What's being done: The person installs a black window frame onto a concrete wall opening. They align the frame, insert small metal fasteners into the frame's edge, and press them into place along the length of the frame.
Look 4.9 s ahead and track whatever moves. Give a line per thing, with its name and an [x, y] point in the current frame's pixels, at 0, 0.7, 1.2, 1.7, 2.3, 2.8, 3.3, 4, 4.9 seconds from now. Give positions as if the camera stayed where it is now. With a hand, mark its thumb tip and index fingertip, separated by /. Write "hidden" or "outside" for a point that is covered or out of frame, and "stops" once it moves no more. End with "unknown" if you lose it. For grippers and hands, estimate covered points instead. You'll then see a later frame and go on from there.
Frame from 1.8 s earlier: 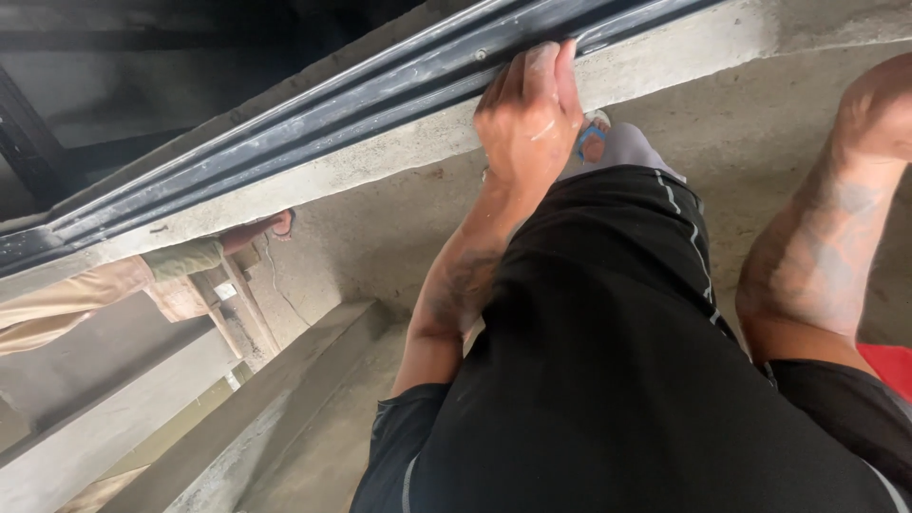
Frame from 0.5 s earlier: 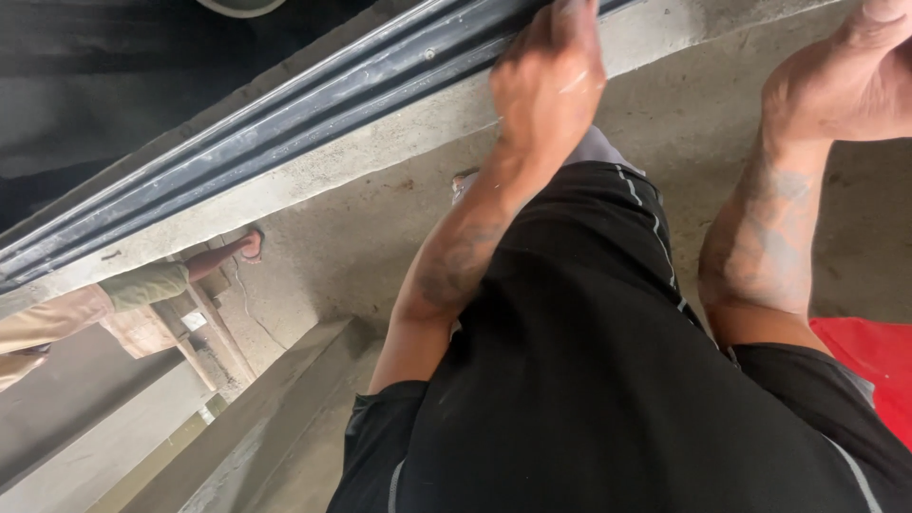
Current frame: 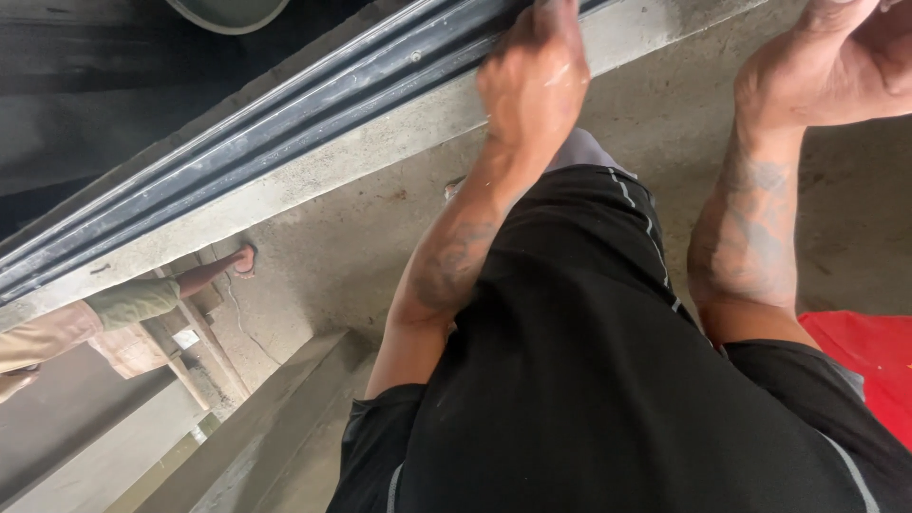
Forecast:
small thin metal fastener: hidden hidden hidden hidden hidden hidden hidden [609, 97] [578, 86]
left hand: [550, 5]/outside [543, 35]/outside [566, 27]/[580, 1] [561, 31]/[572, 18] [616, 7]/outside outside outside/[618, 1] [585, 4]/[583, 13] [630, 1]/outside

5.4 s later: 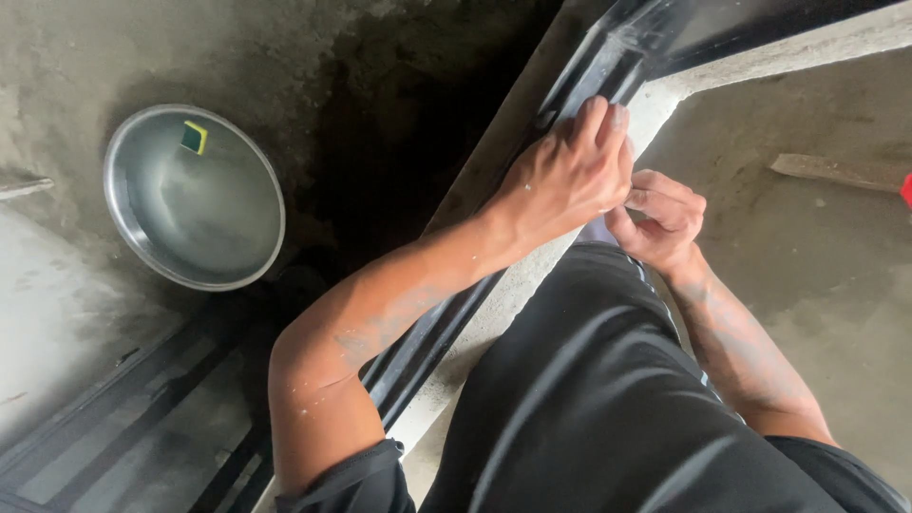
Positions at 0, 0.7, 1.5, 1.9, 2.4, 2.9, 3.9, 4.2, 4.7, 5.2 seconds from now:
small thin metal fastener: [613, 195] [592, 220] [606, 174] [679, 171] [713, 163] [842, 98] hidden hidden hidden [657, 204]
left hand: [602, 134]/[600, 156] [578, 238]/[594, 238] [592, 201]/[588, 185] [624, 133]/[609, 151] [610, 122]/[605, 138] [609, 116]/[606, 130] [611, 125]/[600, 150] [610, 134]/[600, 154] [591, 144]/[593, 156] [671, 210]/[650, 215]
right hand: [607, 198]/[613, 207] [569, 252]/[572, 241] [647, 190]/[610, 201] [684, 201]/[650, 197] [710, 187]/[678, 186] [752, 151]/[774, 138] [692, 72]/[732, 82] [687, 69]/[727, 84] [692, 69]/[729, 86] [661, 219]/[644, 194]

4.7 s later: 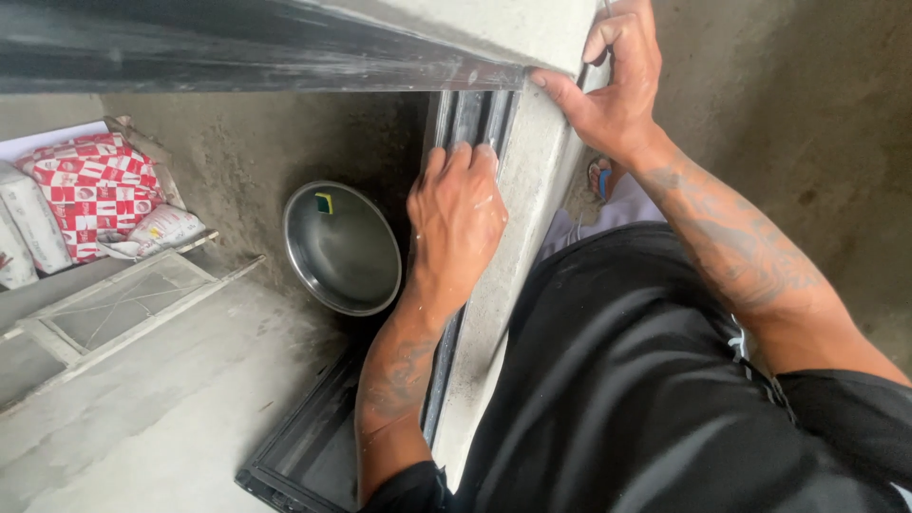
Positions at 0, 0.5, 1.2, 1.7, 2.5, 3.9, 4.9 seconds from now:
small thin metal fastener: hidden [507, 216] [446, 286] [460, 255] [480, 210] hidden hidden
left hand: [476, 166]/[482, 175] [495, 226]/[495, 230] [413, 280]/[443, 279] [443, 285]/[448, 288] [435, 257]/[441, 243] [440, 257]/[438, 256] [456, 259]/[449, 261]
right hand: [540, 69]/[599, 61] [523, 225]/[514, 203] [453, 311]/[447, 306] [465, 289]/[456, 275] [492, 241]/[485, 229] [492, 140]/[502, 149] [498, 128]/[493, 133]

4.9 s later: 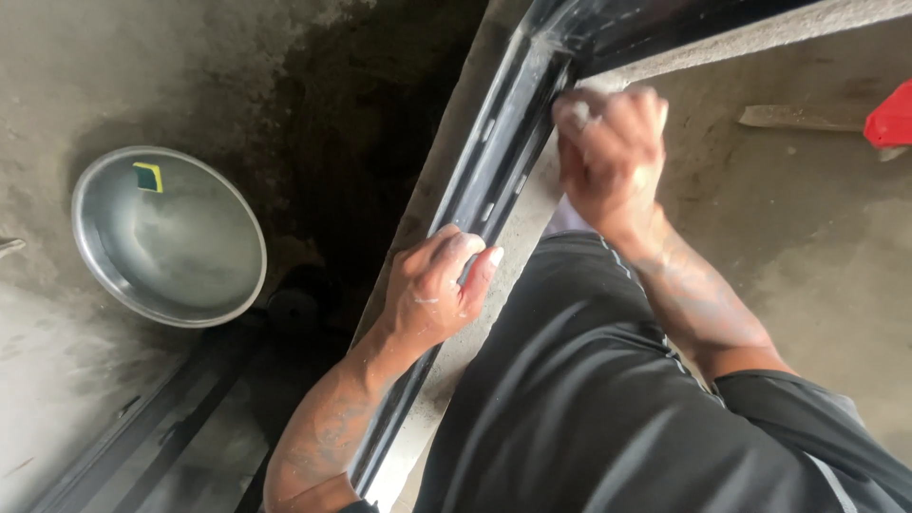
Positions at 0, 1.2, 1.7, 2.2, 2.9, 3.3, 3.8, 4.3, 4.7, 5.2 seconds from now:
small thin metal fastener: hidden [566, 128] hidden hidden hidden hidden hidden [517, 236] [532, 141] [532, 160]
left hand: [498, 252]/[482, 254] [499, 253]/[483, 254] [499, 254]/[482, 258] [499, 254]/[482, 259] [497, 255]/[480, 261] [499, 256]/[480, 265] [498, 258]/[482, 264] [501, 241]/[506, 221] [512, 166]/[518, 154] [529, 156]/[534, 152]
right hand: [562, 110]/[555, 115] [556, 130]/[549, 130] [554, 124]/[554, 125] [547, 140]/[552, 143] [563, 111]/[572, 129] [552, 126]/[552, 130] [553, 144]/[545, 142] [531, 236]/[529, 233] [582, 163]/[581, 162] [564, 168]/[567, 162]

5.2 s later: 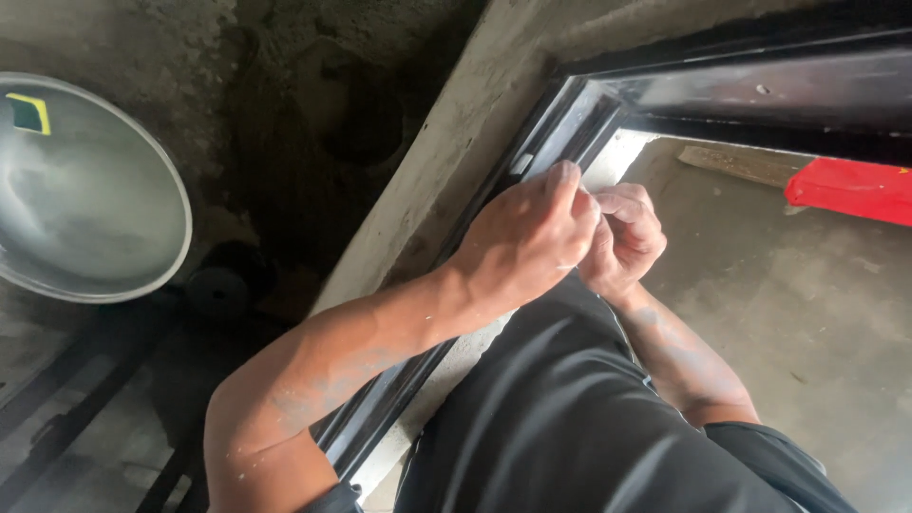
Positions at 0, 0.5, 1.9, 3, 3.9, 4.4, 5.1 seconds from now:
small thin metal fastener: [574, 205] [570, 224] hidden [559, 262] [559, 262] [572, 269] [567, 262]
left hand: [568, 199]/[572, 194] [552, 242]/[558, 235] [586, 216]/[573, 220] [608, 168]/[607, 175] [608, 166]/[598, 182] [583, 201]/[568, 213] [610, 153]/[609, 148]
right hand: [590, 211]/[590, 203] [560, 272]/[571, 259] [565, 268]/[574, 269] [557, 266]/[557, 260] [556, 265]/[556, 257] [552, 267]/[553, 256] [569, 270]/[565, 262]

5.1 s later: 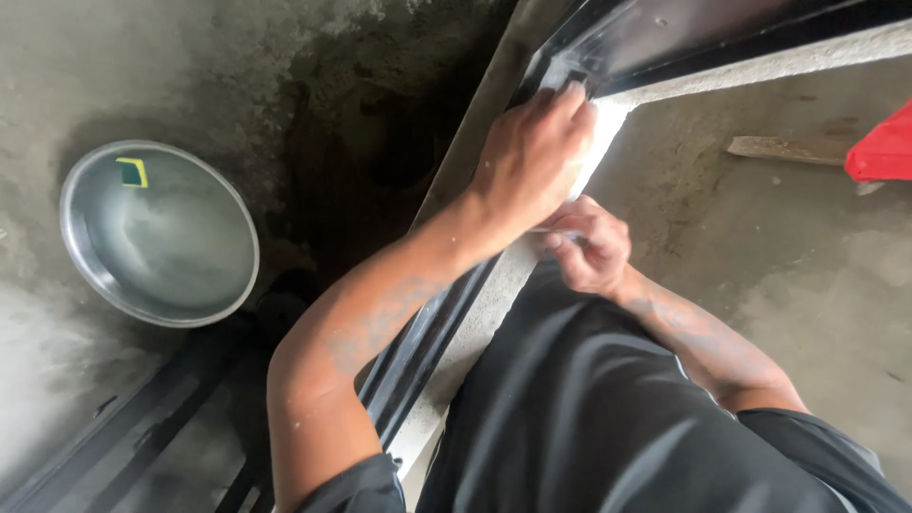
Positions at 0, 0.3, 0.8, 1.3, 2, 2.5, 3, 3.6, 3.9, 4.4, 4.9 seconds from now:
small thin metal fastener: [553, 231] [564, 229] [553, 225] [582, 180] [577, 183] [577, 181] [573, 186] [573, 186] [574, 186] [582, 192] [583, 191]
left hand: [581, 123]/[579, 118] [543, 166]/[548, 165] [539, 238]/[536, 225] [546, 165]/[546, 168] [555, 163]/[556, 165] [554, 156]/[556, 162] [559, 157]/[557, 155] [556, 161]/[563, 153] [555, 160]/[565, 161] [546, 158]/[554, 146] [554, 160]/[556, 153]
right hand: [554, 237]/[553, 232] [591, 233]/[588, 226] [574, 225]/[575, 220] [594, 197]/[585, 205] [582, 201]/[579, 204] [581, 197]/[578, 204] [578, 202]/[576, 205] [576, 203]/[573, 203] [577, 204]/[574, 203] [592, 206]/[587, 216] [591, 205]/[585, 215]

